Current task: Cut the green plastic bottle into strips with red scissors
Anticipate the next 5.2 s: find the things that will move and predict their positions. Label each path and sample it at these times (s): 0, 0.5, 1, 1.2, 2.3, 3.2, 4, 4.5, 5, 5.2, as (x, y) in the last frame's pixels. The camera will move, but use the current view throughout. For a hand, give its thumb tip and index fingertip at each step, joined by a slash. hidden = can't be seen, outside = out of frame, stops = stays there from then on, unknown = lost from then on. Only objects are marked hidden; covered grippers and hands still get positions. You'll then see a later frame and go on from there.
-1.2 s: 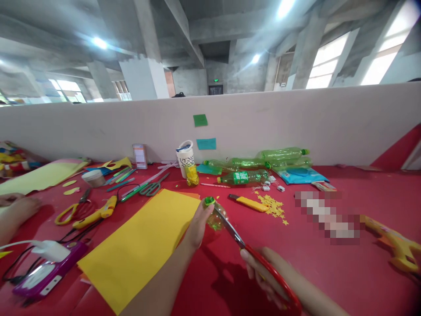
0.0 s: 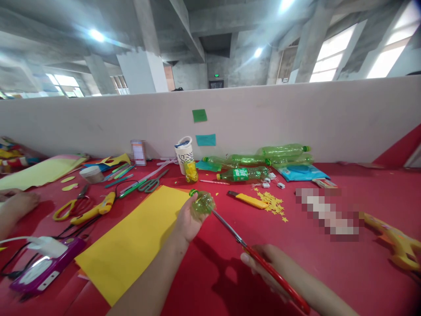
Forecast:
green plastic bottle top piece: (203, 204) (206, 206) (208, 206) (207, 207) (206, 207) (206, 207) (208, 209) stops
large red-handled scissors: (249, 250) (250, 248) (255, 241) (253, 245) (251, 246) (251, 248) (248, 251) stops
left hand: (198, 195)/(203, 194) (204, 197)/(207, 197) (205, 198)/(209, 197) (206, 198)/(209, 197) (205, 198)/(209, 198) (203, 198)/(208, 198) (207, 200)/(211, 201) (209, 202)/(212, 202) (205, 195)/(209, 200) (206, 196)/(209, 199)
right hand: (241, 253)/(257, 273) (240, 246)/(252, 270) (245, 239)/(253, 264) (244, 242)/(253, 266) (241, 245)/(254, 267) (239, 250)/(255, 272) (236, 250)/(250, 275) (237, 248)/(250, 273) unknown

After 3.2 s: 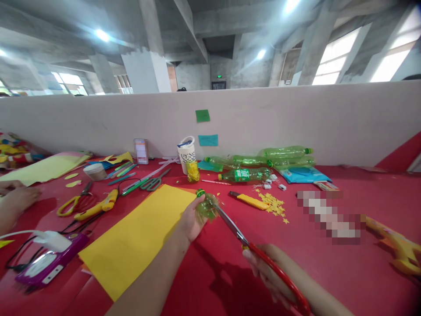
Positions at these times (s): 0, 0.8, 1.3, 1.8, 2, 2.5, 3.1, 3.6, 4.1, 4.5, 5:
green plastic bottle top piece: (208, 206) (210, 208) (213, 209) (211, 207) (211, 207) (211, 208) (212, 208) (216, 211) stops

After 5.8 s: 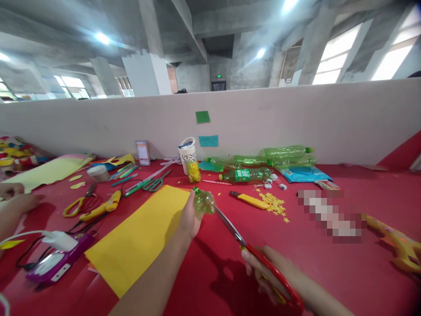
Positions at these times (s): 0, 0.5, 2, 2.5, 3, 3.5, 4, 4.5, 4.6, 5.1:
left hand: (196, 191)/(207, 193) (197, 193)/(203, 193) (206, 198)/(206, 194) (209, 198)/(207, 193) (207, 196)/(207, 194) (208, 197)/(207, 195) (207, 196)/(205, 194) stops
right hand: (240, 247)/(251, 272) (244, 255)/(262, 271) (249, 241)/(257, 265) (248, 245)/(258, 267) (246, 247)/(255, 272) (245, 246)/(255, 271) (240, 248)/(255, 272) stops

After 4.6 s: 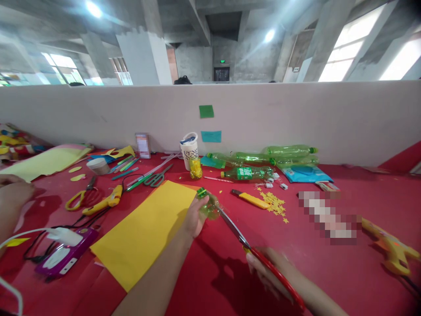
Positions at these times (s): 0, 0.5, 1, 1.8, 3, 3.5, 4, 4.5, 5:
green plastic bottle top piece: (209, 205) (208, 203) (211, 205) (214, 208) (215, 210) (219, 213) stops
left hand: (209, 197)/(209, 195) (208, 196)/(209, 195) (211, 198)/(212, 198) (207, 194)/(213, 197) (210, 198)/(214, 199) stops

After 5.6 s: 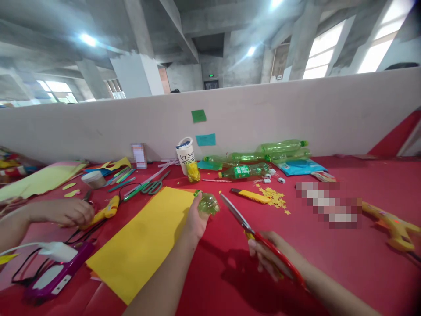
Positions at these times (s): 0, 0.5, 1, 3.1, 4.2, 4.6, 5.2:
green plastic bottle top piece: (207, 204) (215, 205) (230, 214) (204, 199) stops
large red-handled scissors: (257, 236) (259, 226) (259, 218) (254, 243) (255, 246) (254, 248) (255, 243)
left hand: (202, 194)/(206, 195) (211, 198)/(215, 199) (231, 210)/(232, 205) (207, 197)/(203, 189) (203, 197)/(206, 188) (199, 195)/(205, 188) (199, 194)/(200, 187)
right hand: (247, 239)/(255, 257) (251, 227)/(254, 242) (244, 222)/(260, 245) (246, 255)/(269, 258) (244, 256)/(263, 262) (245, 254)/(261, 268) (245, 244)/(258, 263)

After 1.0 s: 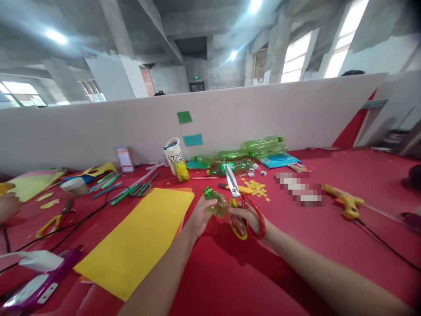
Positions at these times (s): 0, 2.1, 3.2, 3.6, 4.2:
green plastic bottle top piece: (216, 203) (193, 193) stops
large red-handled scissors: (241, 203) (238, 225) (239, 227) (238, 229) (239, 224)
left hand: (217, 200)/(218, 195) (196, 190)/(192, 184) (192, 190)/(194, 182) (188, 189)/(193, 182) (187, 188)/(189, 181)
right hand: (229, 207)/(243, 225) (231, 235)/(250, 236) (230, 236)/(246, 239) (230, 234)/(244, 245) (230, 226)/(242, 241)

